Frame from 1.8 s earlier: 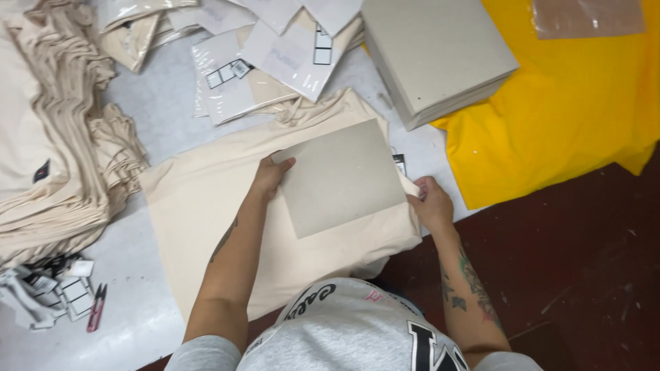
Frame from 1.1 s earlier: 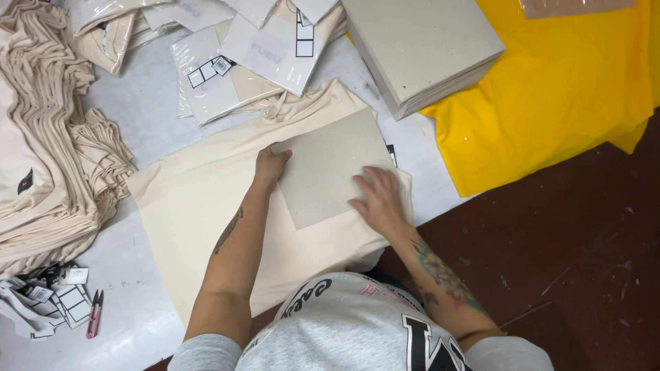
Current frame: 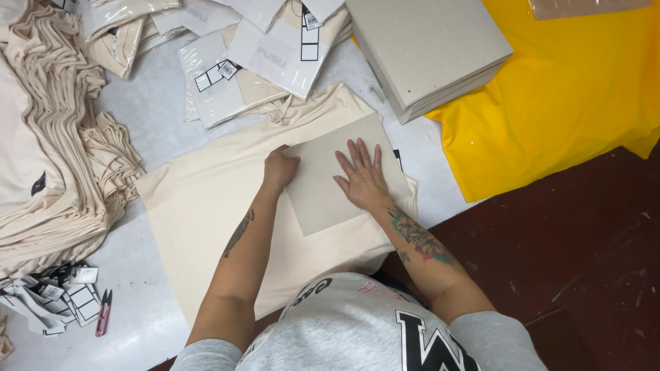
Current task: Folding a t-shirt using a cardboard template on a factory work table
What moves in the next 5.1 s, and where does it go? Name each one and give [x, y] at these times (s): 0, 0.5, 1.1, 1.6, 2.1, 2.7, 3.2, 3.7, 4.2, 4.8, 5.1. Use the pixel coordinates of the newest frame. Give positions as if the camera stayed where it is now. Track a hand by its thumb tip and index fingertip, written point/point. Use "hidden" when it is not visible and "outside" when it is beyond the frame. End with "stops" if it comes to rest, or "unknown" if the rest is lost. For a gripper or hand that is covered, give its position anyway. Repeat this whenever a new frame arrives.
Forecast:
cream t-shirt: [278, 207] [278, 207] [278, 207] [284, 214] [284, 223] [289, 226] [280, 224] [290, 225] [294, 216] [292, 223] [291, 227]
left hand: [295, 159]/[289, 149] [295, 160]/[290, 151] [328, 107]/[335, 98] [344, 132]/[344, 128] [364, 185]/[363, 183] [280, 181]/[283, 170] [174, 181]/[174, 169] [162, 235]/[151, 232] [147, 213]/[145, 216] [182, 284]/[177, 293] [181, 284]/[171, 278]
right hand: [332, 175]/[336, 153] [336, 175]/[337, 154] [337, 175]/[338, 151] [335, 177]/[337, 155] [363, 158]/[359, 155] [355, 173]/[340, 171] [354, 175]/[343, 167] [358, 176]/[343, 161] [351, 179]/[344, 161] [349, 179]/[345, 166] [337, 187]/[341, 171]

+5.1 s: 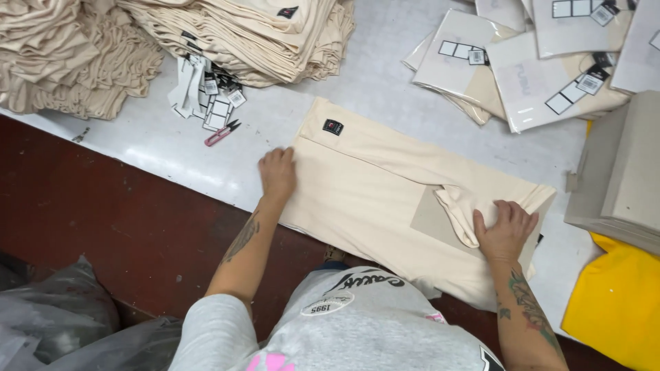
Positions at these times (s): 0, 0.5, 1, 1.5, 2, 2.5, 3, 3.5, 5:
cream t-shirt: [410, 204] [403, 206] [399, 212] [403, 214] [408, 211] [406, 210] [401, 218] [393, 211] [413, 208]
left hand: [295, 164]/[294, 153] [410, 182]/[419, 180] [431, 200]/[436, 199] [435, 211]/[444, 209] [471, 245]/[483, 244] [479, 255]/[479, 257] [458, 257]/[465, 247] [467, 257]/[473, 240] [470, 265]/[479, 249]
right hand: [477, 211]/[496, 203] [472, 225]/[496, 208] [487, 226]/[492, 212] [491, 233]/[492, 212] [492, 231]/[491, 209] [491, 225]/[489, 210] [478, 229]/[494, 209] [484, 225]/[489, 221] [500, 238]/[495, 229]

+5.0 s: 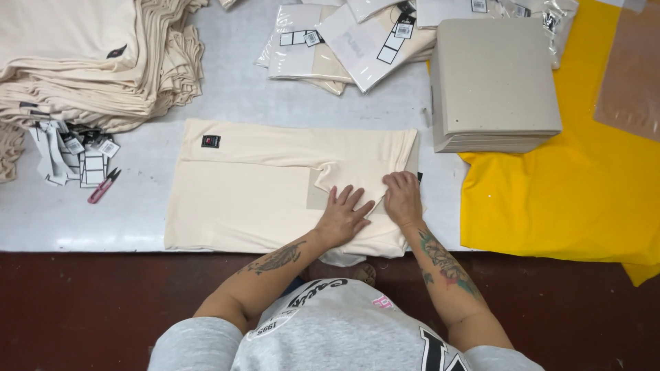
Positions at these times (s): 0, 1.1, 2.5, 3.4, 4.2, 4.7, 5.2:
cream t-shirt: [294, 188] [315, 186] [309, 187] [305, 181] stops
left hand: [369, 220]/[373, 203] [427, 139]/[438, 132] [393, 213]/[408, 202] [399, 211]/[409, 200] [349, 277]/[335, 263] [366, 264]/[364, 271] [359, 241]/[356, 238]
right hand: [388, 187]/[383, 180] [406, 208]/[415, 201] [408, 255]/[403, 245] [424, 129]/[424, 131] [370, 190]/[387, 176] [374, 182]/[371, 180] [382, 169]/[371, 169]

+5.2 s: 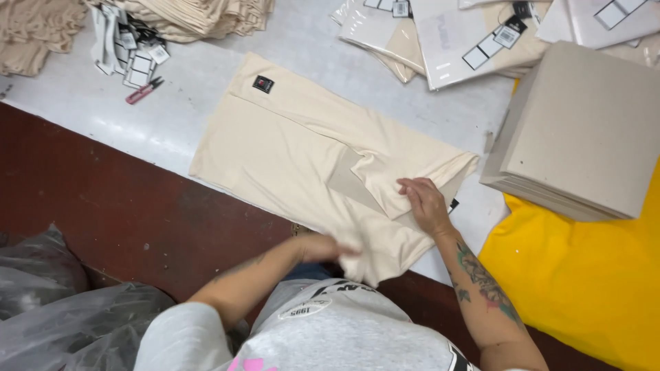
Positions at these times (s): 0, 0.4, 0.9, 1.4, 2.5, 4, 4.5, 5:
cream t-shirt: [330, 165] [335, 146] [337, 149] [328, 161] [332, 153] [325, 145] [331, 148] [324, 149]
left hand: [358, 245]/[357, 238] [385, 150]/[406, 164] [407, 196]/[419, 186] [402, 213]/[418, 203] [243, 176]/[229, 157] [201, 123]/[211, 116] [190, 115]/[205, 106] [187, 161]/[197, 158]
right hand: [410, 185]/[398, 179] [411, 182]/[414, 173] [421, 200]/[444, 194] [431, 248]/[437, 248] [378, 182]/[401, 161] [379, 185]/[402, 163] [381, 188]/[402, 163] [382, 190]/[403, 166]

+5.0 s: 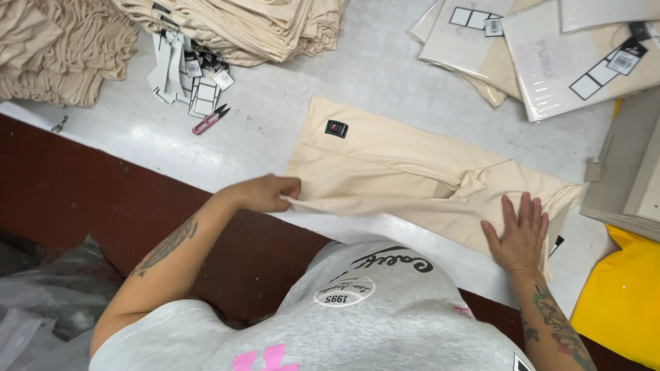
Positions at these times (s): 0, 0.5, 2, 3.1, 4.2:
left hand: [285, 201]/[292, 197] [296, 176]/[296, 175] [325, 134]/[328, 119] [558, 185]/[559, 179] [559, 186]/[564, 183]
right hand: [485, 223]/[506, 196] [486, 223]/[505, 195] [482, 223]/[503, 196] [513, 218]/[552, 208] [546, 218]/[552, 220]

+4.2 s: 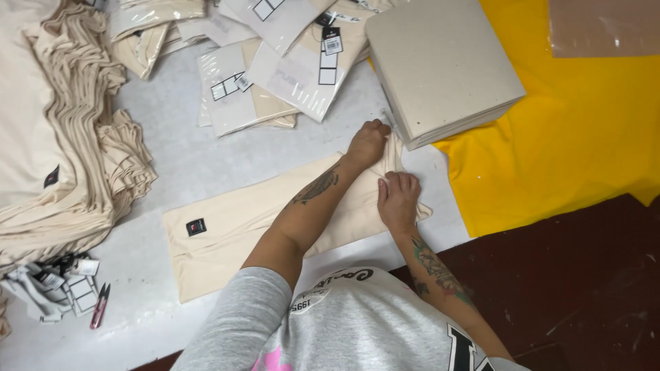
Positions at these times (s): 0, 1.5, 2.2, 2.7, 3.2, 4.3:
cream t-shirt: [294, 218] [285, 230] [286, 205] [268, 214] stops
left hand: [385, 140]/[388, 136] [369, 140]/[370, 135] [173, 245]/[154, 257] [166, 241]/[150, 245] [316, 180]/[306, 172] [325, 190]/[324, 188]
right hand: [380, 178]/[387, 175] [377, 175]/[376, 175] [368, 164]/[371, 146] [354, 167]/[357, 151] [347, 167]/[349, 150] [352, 167]/[344, 164]

